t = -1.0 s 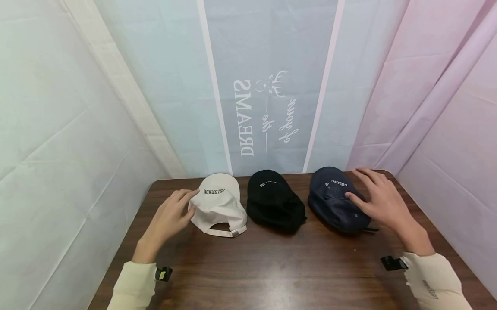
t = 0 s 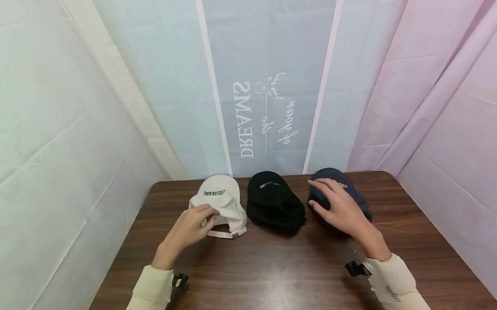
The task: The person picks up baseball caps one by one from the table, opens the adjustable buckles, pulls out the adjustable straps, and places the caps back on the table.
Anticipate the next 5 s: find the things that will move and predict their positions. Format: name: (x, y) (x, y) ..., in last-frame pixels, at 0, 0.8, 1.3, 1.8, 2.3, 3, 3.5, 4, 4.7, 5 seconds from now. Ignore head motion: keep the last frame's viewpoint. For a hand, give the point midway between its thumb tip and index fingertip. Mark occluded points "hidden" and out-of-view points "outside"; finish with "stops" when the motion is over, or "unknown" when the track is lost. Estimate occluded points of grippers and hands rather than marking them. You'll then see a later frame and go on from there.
white baseball cap: (219, 205) (219, 205) (219, 205) (220, 206) (221, 211) (223, 218) (223, 218) (223, 218) (227, 212) (226, 208)
left hand: (219, 219) (220, 214) (217, 213) (219, 211) (220, 207) (219, 201) (216, 195) (219, 195) (240, 212) (250, 221)
right hand: (315, 194) (273, 211) (252, 217) (245, 217) (242, 219) (241, 217) (247, 220) (249, 218) (260, 211) (263, 206)

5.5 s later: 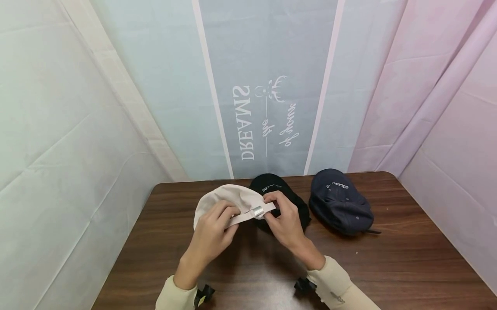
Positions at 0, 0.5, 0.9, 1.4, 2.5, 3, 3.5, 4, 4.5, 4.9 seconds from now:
white baseball cap: (231, 206) (241, 208) (257, 228) (270, 244) (275, 239) (274, 244) (275, 247) (275, 251) (275, 255) (275, 256)
left hand: (240, 218) (239, 211) (245, 212) (257, 211) (261, 204) (278, 197) (283, 198) (279, 199) (276, 200) (266, 196)
right hand: (268, 206) (271, 204) (282, 206) (292, 198) (293, 192) (286, 196) (282, 200) (279, 205) (280, 211) (284, 213)

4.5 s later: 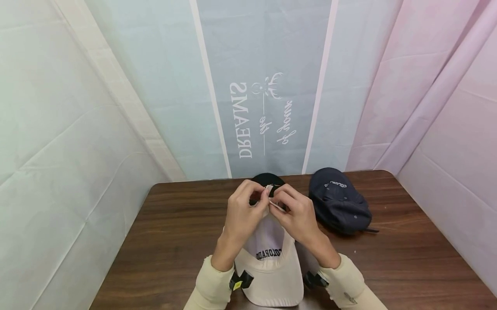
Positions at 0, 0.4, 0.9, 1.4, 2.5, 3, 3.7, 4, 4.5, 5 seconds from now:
left hand: (270, 195) (260, 190) (258, 190) (267, 199) (265, 202) (263, 202) (267, 199) (266, 200) (262, 201) (259, 198)
right hand: (275, 205) (278, 207) (277, 206) (278, 200) (277, 199) (278, 196) (277, 199) (278, 196) (280, 194) (281, 194)

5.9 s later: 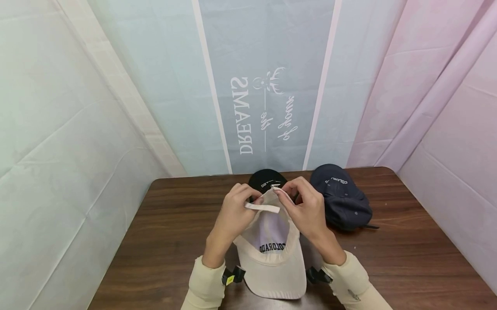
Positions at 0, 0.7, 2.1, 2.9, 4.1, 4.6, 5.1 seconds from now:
white baseball cap: (270, 243) (260, 240) (228, 211) (224, 186) (221, 200) (223, 204) (223, 205)
left hand: (265, 200) (247, 189) (210, 180) (215, 189) (226, 213) (233, 228) (228, 219)
right hand: (285, 193) (271, 213) (259, 221) (255, 200) (251, 203) (250, 211) (249, 219)

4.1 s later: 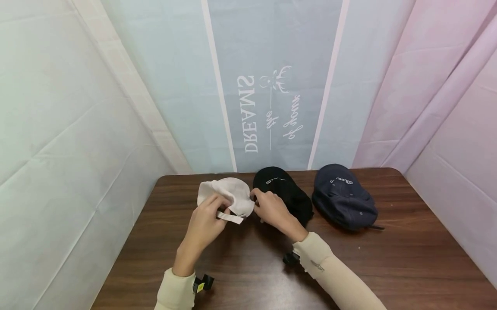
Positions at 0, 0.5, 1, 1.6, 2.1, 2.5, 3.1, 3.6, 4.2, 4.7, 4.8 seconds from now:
left hand: (231, 210) (237, 225) (232, 216) (222, 207) (225, 203) (227, 202) (242, 199) (262, 201) (272, 202) stops
right hand: (255, 201) (254, 208) (253, 217) (250, 229) (250, 221) (251, 222) (261, 214) (288, 198) (300, 198) stops

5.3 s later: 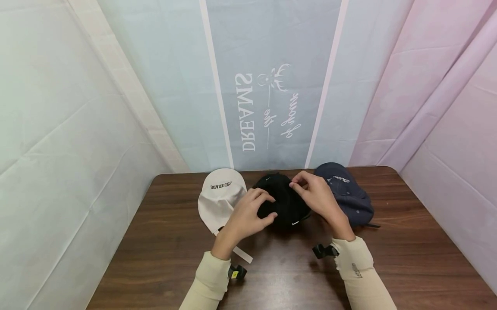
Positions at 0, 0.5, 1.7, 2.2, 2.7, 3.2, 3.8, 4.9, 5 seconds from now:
black baseball cap: (280, 201) (281, 198) (277, 187) (278, 184) (287, 193) (289, 212) (288, 219) (286, 228) (286, 229)
left hand: (279, 209) (273, 203) (264, 184) (267, 181) (271, 181) (275, 184) (272, 188) stops
right hand: (295, 186) (295, 184) (297, 194) (306, 181) (310, 173) (301, 176) (295, 178) (281, 189) (280, 190)

